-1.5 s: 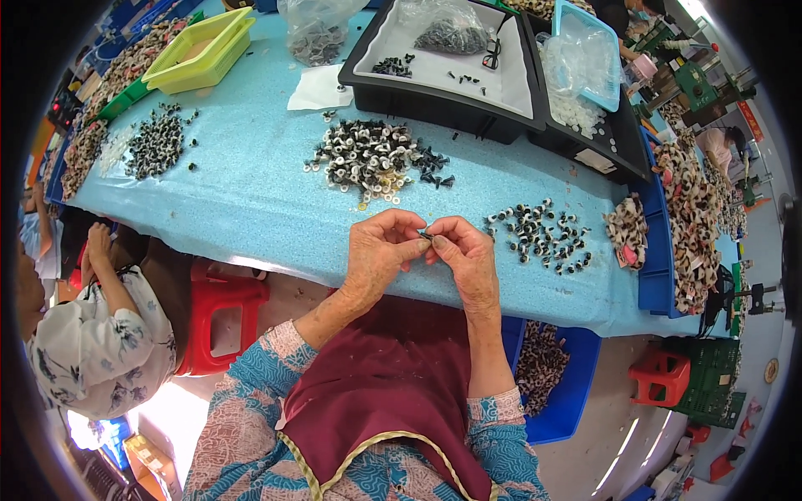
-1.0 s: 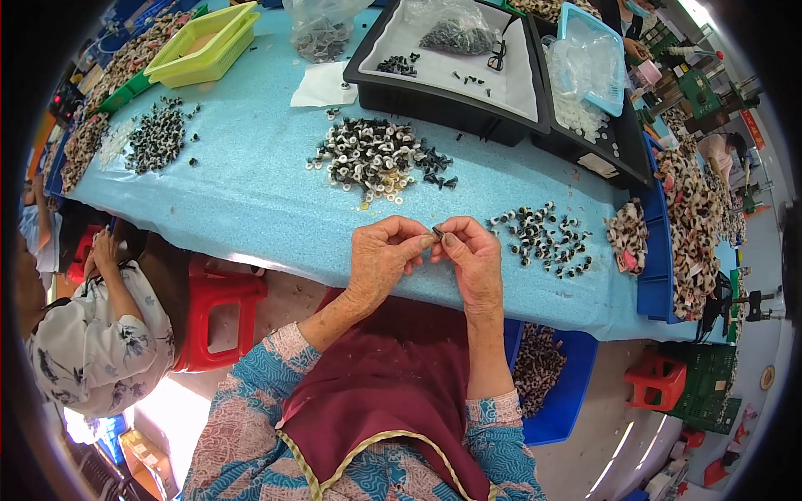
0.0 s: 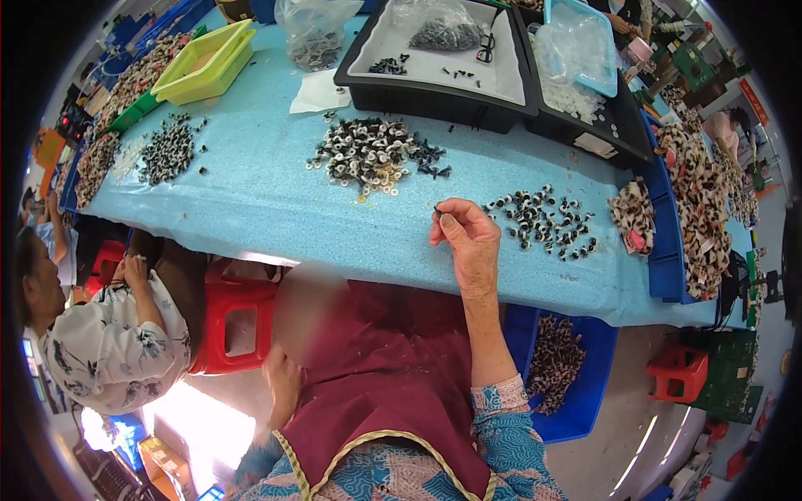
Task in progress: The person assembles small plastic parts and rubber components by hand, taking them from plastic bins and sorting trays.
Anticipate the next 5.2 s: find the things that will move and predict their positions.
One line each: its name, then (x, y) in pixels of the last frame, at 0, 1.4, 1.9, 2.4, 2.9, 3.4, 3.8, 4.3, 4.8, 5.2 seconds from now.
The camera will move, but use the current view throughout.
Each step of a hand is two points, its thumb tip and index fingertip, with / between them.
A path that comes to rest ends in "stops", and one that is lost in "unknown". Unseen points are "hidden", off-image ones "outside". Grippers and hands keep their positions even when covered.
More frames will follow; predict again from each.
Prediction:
black plastic toy-eye pin: (437, 212) (431, 218) (424, 221) (421, 222) (421, 224) (421, 226) (423, 227) (419, 195) (404, 205) (402, 212)
thin gold ring washer: hidden hidden (414, 209) (419, 217) (420, 221) (421, 225) (423, 225) (419, 197) (403, 205) (401, 212)
white plastic eye cup: hidden hidden hidden hidden hidden hidden hidden (391, 183) (399, 197) (398, 209)
left hand: (292, 347)/(293, 346) (391, 201)/(395, 194) (410, 200)/(409, 208) (415, 206)/(417, 218) (418, 229)/(413, 231) (352, 208)/(344, 206) (378, 188)/(378, 179) (388, 175)/(399, 178) (394, 191)/(401, 186) (391, 202)/(400, 204)
right hand: (441, 216)/(439, 210) (433, 224)/(434, 216) (428, 227)/(430, 219) (428, 226)/(428, 220) (418, 237)/(415, 225) (428, 227)/(426, 223) (426, 229)/(423, 220) (424, 199)/(421, 191) (408, 205)/(406, 196) (412, 210)/(408, 205)

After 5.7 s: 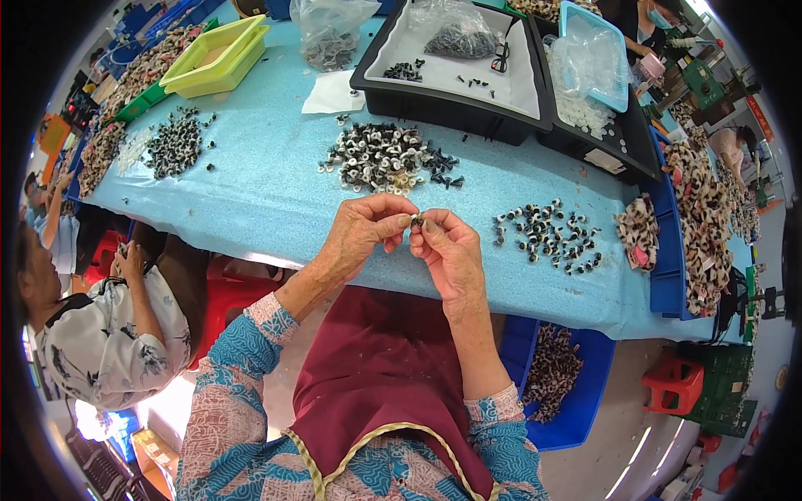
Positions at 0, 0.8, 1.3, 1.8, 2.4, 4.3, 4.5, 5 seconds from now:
black plastic toy-eye pin: (419, 222) (449, 225) hidden hidden hidden hidden hidden hidden
white plastic eye cup: (415, 219) (448, 222) hidden hidden hidden hidden hidden hidden
black plastic toy-eye pin: hidden hidden hidden hidden hidden (456, 209) (447, 210) (439, 216)
left hand: (408, 217)/(414, 212) (370, 207)/(366, 207) (363, 208)/(357, 208) (354, 202)/(355, 201) (358, 205)/(356, 200) (385, 188)/(386, 184) (392, 204)/(396, 198) (391, 202)/(388, 199)
right hand: (426, 221)/(422, 217) (453, 222)/(446, 214) (445, 253)/(444, 247) (442, 198)/(440, 189) (445, 199)/(440, 189) (454, 213)/(452, 204) (446, 216)/(448, 205) (440, 220)/(440, 211)

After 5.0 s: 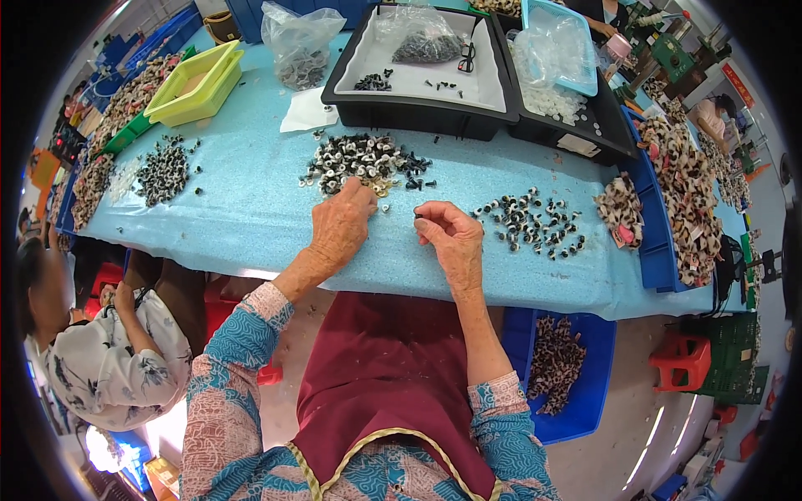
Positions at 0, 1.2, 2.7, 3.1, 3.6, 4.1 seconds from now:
black plastic toy-eye pin: (417, 217) (406, 228) (418, 219) (430, 210) (420, 216) (416, 218)
thin gold ring washer: hidden (402, 226) (416, 219) (429, 210) (418, 216) (414, 219)
white plastic eye cup: (385, 208) (385, 208) (385, 208) (385, 208) (397, 212) (411, 216)
left hand: (371, 209)/(368, 206) (398, 219)/(398, 225) (390, 204)/(394, 196) (393, 212)/(397, 198) (400, 208)/(397, 204) (405, 212)/(405, 212)
right hand: (418, 221)/(418, 212) (412, 232)/(410, 225) (420, 224)/(426, 205) (432, 215)/(437, 199) (423, 219)/(427, 201) (418, 224)/(418, 204)

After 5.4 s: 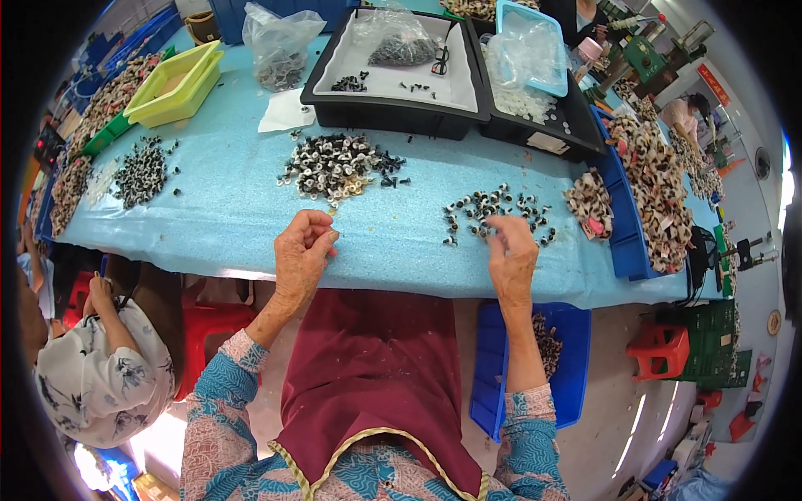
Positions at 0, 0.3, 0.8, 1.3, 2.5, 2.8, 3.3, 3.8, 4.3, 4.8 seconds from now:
black plastic toy-eye pin: hidden (411, 182) (402, 204) (364, 222) (364, 234) (364, 231) (369, 222) (358, 213) (358, 214) (369, 221)
thin gold ring washer: (332, 212) (332, 212) (344, 215) (356, 218) (362, 232) (364, 230) (369, 220) hidden hidden hidden
white plastic eye cup: hidden hidden (345, 205) (345, 205) (345, 205) (345, 205) (350, 214) (356, 216) (361, 217) (367, 219)
left hand: (334, 234)/(330, 224) (313, 218)/(312, 212) (333, 217)/(330, 211) (353, 216)/(355, 224) (360, 228)/(361, 237) (334, 208)/(330, 197) (347, 215)/(342, 211) (354, 215)/(352, 202) (354, 204)/(354, 204) (362, 213)/(364, 214)
right hand: (488, 237)/(484, 225) (424, 183)/(418, 174) (404, 209)/(405, 203) (370, 225)/(368, 217) (368, 239)/(363, 228) (370, 235)/(366, 227) (374, 224)/(375, 214) (369, 218)/(370, 210) (364, 219)/(364, 212) (373, 230)/(371, 220)

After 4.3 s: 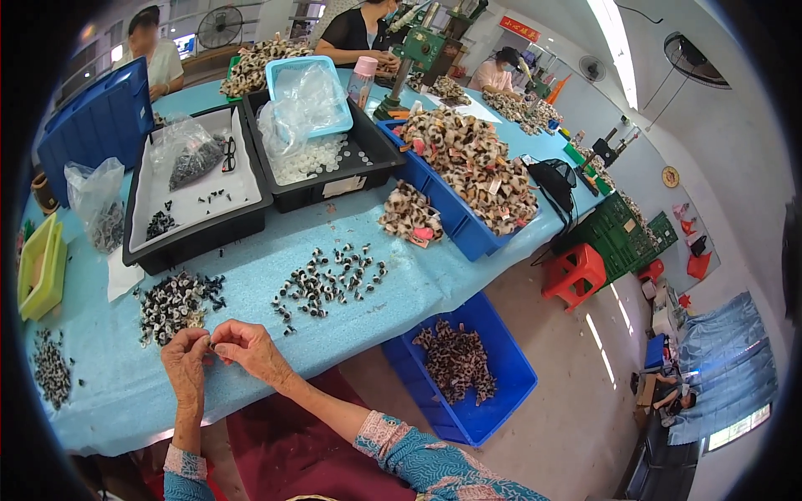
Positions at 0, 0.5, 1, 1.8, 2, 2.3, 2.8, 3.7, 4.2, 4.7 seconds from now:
left hand: (205, 337)/(205, 336) (213, 342)/(215, 342) (225, 355)/(208, 337) (211, 346)/(199, 333) (203, 341)/(195, 331) (197, 333)/(192, 326) (198, 333)/(195, 327) (210, 349)/(202, 343) (212, 346)/(204, 342) (207, 328)/(202, 323)
right hand: (216, 348)/(213, 342) (229, 352)/(223, 345) (233, 355)/(222, 337) (227, 349)/(218, 337) (221, 341)/(215, 332) (214, 337)/(211, 330) (216, 335)/(208, 329) (229, 357)/(222, 354) (228, 357)/(220, 357) (261, 411)/(253, 404)

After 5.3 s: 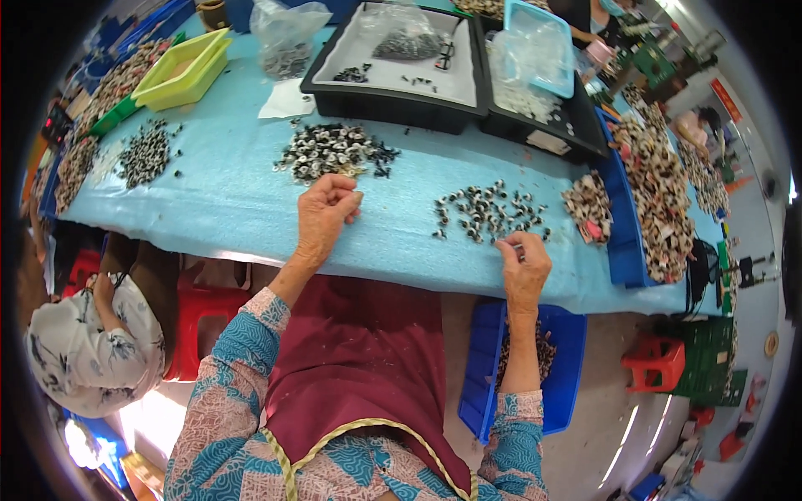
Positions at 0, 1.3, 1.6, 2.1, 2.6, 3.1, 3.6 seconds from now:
left hand: (358, 194)/(354, 187) (309, 202)/(310, 196) (336, 195)/(336, 188) (353, 185)/(350, 185) (373, 196)/(375, 204) (376, 197)/(375, 205) (365, 199)/(362, 210)
right hand: (502, 245)/(506, 241) (388, 211)/(388, 202) (399, 219)/(397, 213) (381, 211)/(381, 201) (383, 215)/(381, 207) (384, 210)/(383, 204) (378, 211)/(377, 198)

